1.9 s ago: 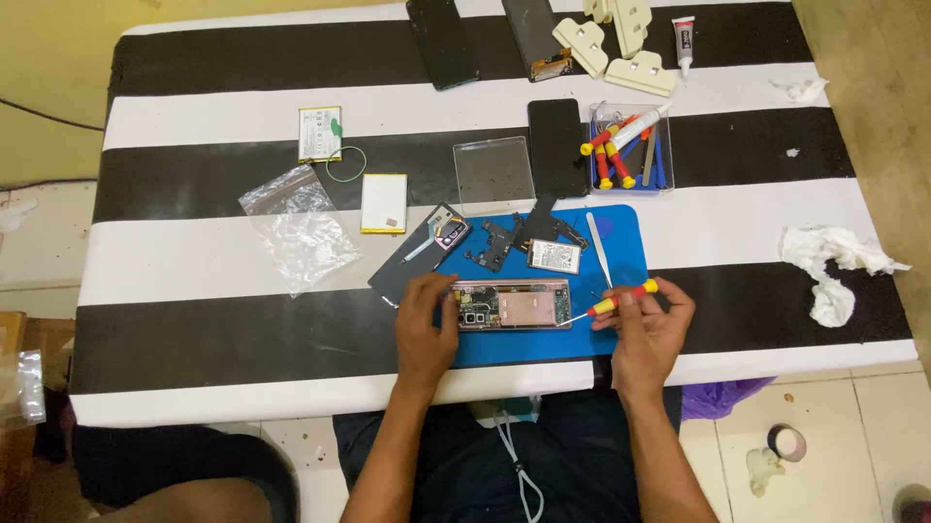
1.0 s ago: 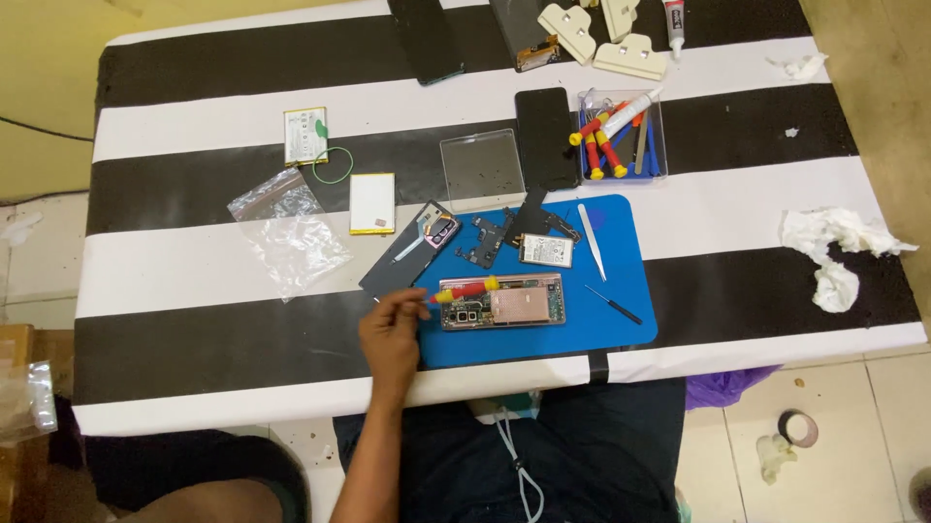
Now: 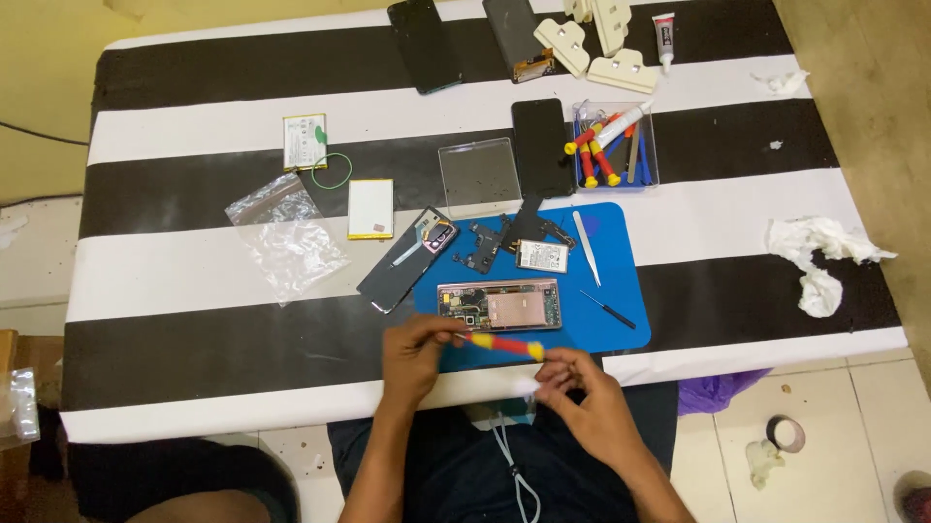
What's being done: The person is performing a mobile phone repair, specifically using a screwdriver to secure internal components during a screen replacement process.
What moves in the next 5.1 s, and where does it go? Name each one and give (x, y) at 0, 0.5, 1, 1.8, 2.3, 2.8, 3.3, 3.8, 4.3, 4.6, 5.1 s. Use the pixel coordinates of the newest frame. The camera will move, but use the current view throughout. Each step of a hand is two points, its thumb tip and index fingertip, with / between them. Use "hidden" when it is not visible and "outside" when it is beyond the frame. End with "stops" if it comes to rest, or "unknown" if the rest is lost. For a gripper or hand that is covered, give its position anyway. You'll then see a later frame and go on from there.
red and yellow screwdriver: (498, 343) (523, 356) (418, 300) (426, 288) (394, 320) (418, 317) (484, 314) (483, 313) (488, 314) stops
small black screwdriver: (610, 311) (610, 311) (620, 311) (592, 297) (597, 288) (601, 288) (601, 277) (598, 274) (596, 297) (595, 293) (589, 287)
left hand: (448, 328)/(460, 323) (480, 343)/(492, 345) (427, 302)/(437, 310) (443, 320)/(434, 299) (417, 308)/(410, 303) (452, 315)/(446, 307) (512, 307)/(506, 301) (510, 306)/(504, 299) (516, 309)/(510, 303) stops
right hand: (536, 393)/(542, 356) (537, 363)/(539, 332) (627, 316)/(633, 317) (619, 270)/(606, 277) (606, 275)/(607, 245) (611, 275)/(623, 257) (601, 275)/(620, 260) (611, 266)/(626, 256) (602, 291)/(620, 279) stops

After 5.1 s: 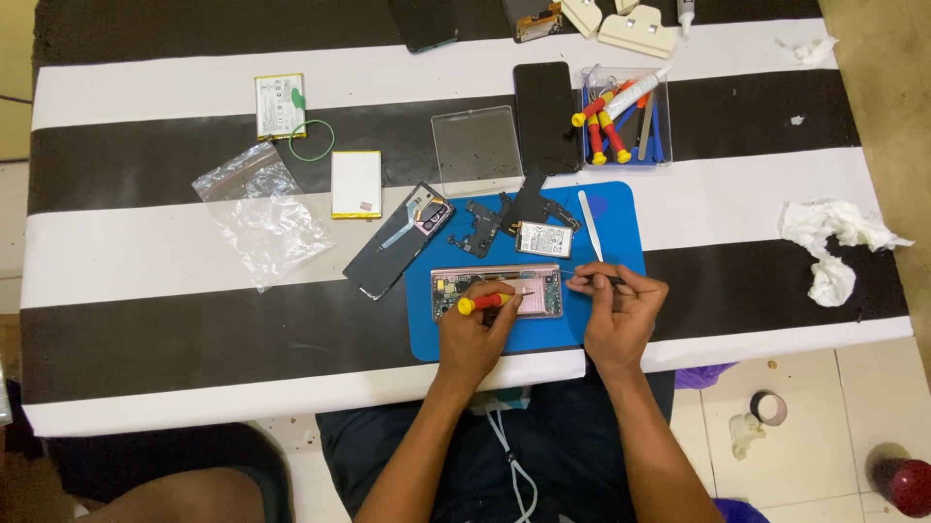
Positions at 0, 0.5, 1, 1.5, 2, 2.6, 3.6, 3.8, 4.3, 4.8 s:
red and yellow screwdriver: (489, 301) (492, 299) (489, 299) (489, 299) (492, 299) (491, 300) (491, 301) (491, 302) (489, 300) (400, 267)
small black screwdriver: (594, 278) (595, 285) (594, 286) (593, 277) (603, 288) (601, 290) (598, 318) (600, 323) (595, 324) (568, 368)
left hand: (518, 299)/(511, 288) (519, 299)/(512, 289) (515, 296)/(509, 287) (516, 297)/(511, 289) (516, 296)/(510, 292) (516, 297)/(510, 290) (517, 298)/(510, 292) (516, 297)/(509, 290) (515, 298)/(509, 291) (430, 264)/(442, 260)
right hand: (605, 279)/(621, 270) (601, 279)/(613, 275) (600, 279)/(612, 276) (600, 272)/(613, 267) (604, 279)/(618, 275) (606, 280)/(618, 277) (594, 312)/(607, 316) (588, 310)/(601, 314) (589, 317)/(606, 316) (561, 343)/(556, 324)

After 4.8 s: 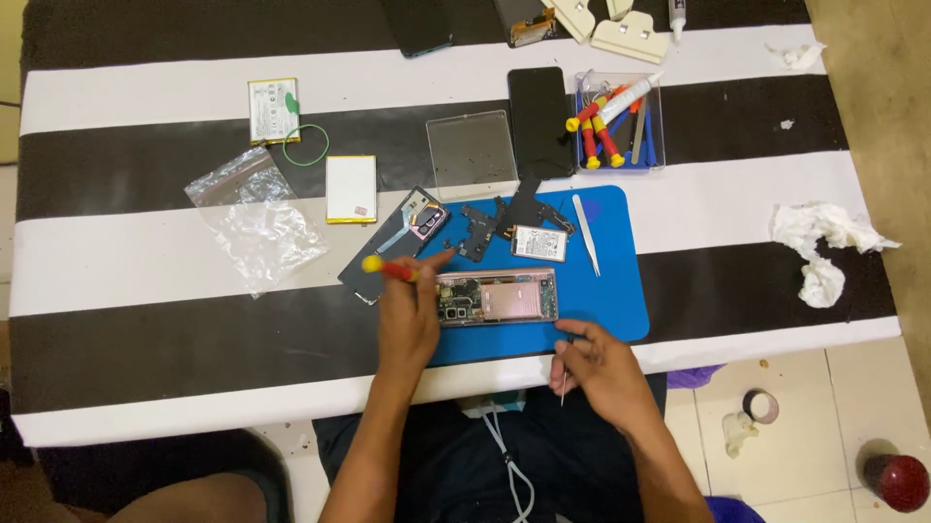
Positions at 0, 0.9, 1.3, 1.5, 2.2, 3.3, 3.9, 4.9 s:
red and yellow screwdriver: (399, 272) (406, 308) (409, 333) (406, 303) (426, 288) (430, 289) (469, 284) (508, 277)
small black screwdriver: (566, 370) (560, 325) (553, 284) (534, 289) (526, 297) (528, 272) (562, 255) (558, 251)
opened pink phone body: (495, 298) (499, 302) (496, 303) (494, 300) (501, 292) (495, 293) (512, 281) (519, 277)
left hand: (428, 269)/(440, 264) (430, 303)/(438, 311) (422, 320)/(429, 316) (424, 294)/(432, 293) (439, 278)/(446, 277) (441, 278)/(448, 279) (477, 282)/(479, 270) (496, 282)/(497, 272)
right hand: (559, 346)/(553, 327) (560, 299)/(555, 288) (549, 279)/(545, 270) (544, 281)/(546, 274) (530, 292)/(530, 286) (535, 263)/(528, 260) (569, 254)/(569, 243) (567, 250)/(566, 242)

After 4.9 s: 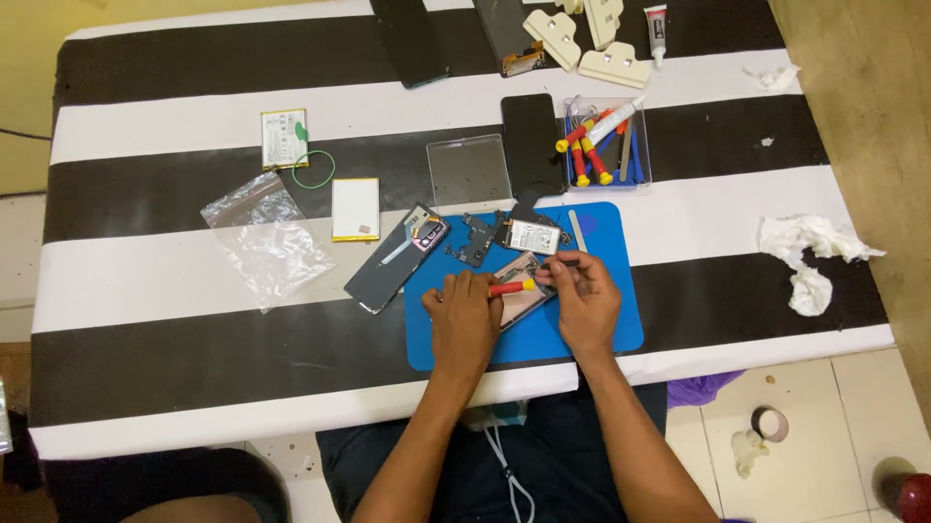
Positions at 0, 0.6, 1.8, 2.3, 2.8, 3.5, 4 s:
red and yellow screwdriver: (503, 289) (433, 285) (386, 305) (369, 316) (383, 321) (380, 336) (383, 300)
small black screwdriver: (550, 263) (552, 260) (542, 298) (571, 287) (582, 311) (578, 299) (586, 325)
opened pink phone body: (514, 289) (496, 303) (492, 306) (492, 306) (493, 308) (499, 310) (498, 315)
left hand: (492, 295)/(492, 285) (445, 291)/(446, 281) (398, 298)/(421, 288) (379, 308)/(406, 299) (394, 316)/(427, 307) (387, 330)/(423, 324) (389, 297)/(427, 294)
right hand: (558, 262)/(557, 255) (553, 256)/(552, 252) (553, 291)/(554, 286) (571, 275)/(569, 277) (574, 304)/(570, 307) (586, 281)/(575, 298) (582, 313)/(575, 328)

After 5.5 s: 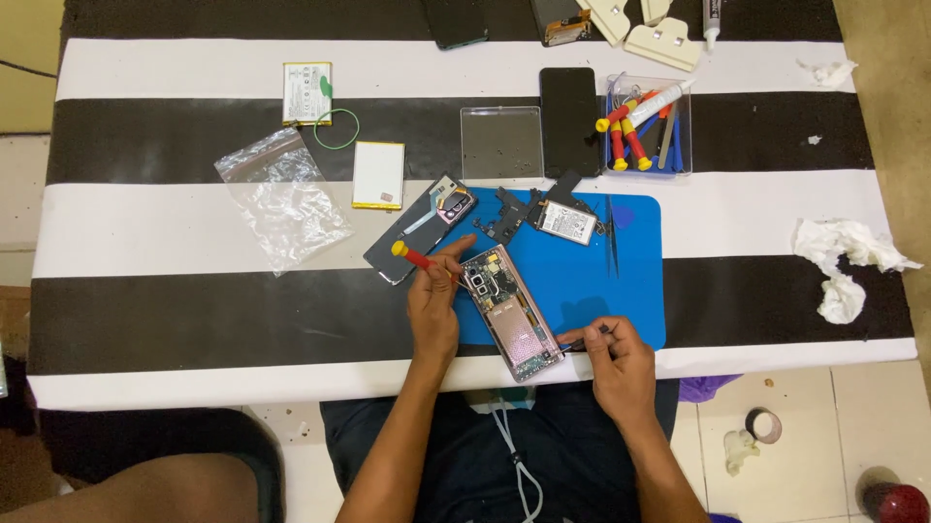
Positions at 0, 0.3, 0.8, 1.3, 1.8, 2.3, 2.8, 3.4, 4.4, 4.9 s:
small black screwdriver: (582, 341) (578, 348) (570, 347) (569, 346) (568, 346) (567, 346) (567, 345) (570, 330) (557, 303) (536, 295)
right hand: (589, 323)/(583, 337) (584, 327)/(576, 339) (572, 328)/(566, 337) (571, 330)/(565, 341) (569, 329)/(565, 340) (567, 329)/(564, 340) (567, 328)/(563, 338) (565, 325)/(565, 322) (549, 295)/(547, 297) (541, 293)/(528, 298)

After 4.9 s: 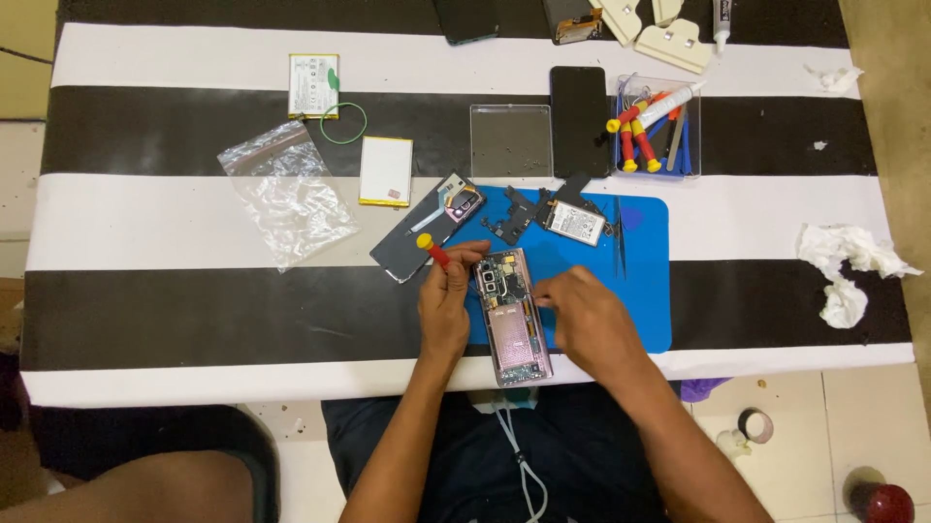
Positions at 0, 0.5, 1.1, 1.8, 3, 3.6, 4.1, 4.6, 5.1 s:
small black screwdriver: (544, 296) (568, 286) (565, 308) (569, 346) (542, 344) (577, 349) (560, 372) (554, 367) (554, 356)
right hand: (549, 294)/(536, 300) (569, 284)/(560, 283) (560, 308)/(554, 314) (562, 347)/(560, 337) (535, 355)/(533, 342) (579, 355)/(578, 350) (552, 376)/(552, 368) (550, 375)/(548, 367) (550, 363)/(550, 356)

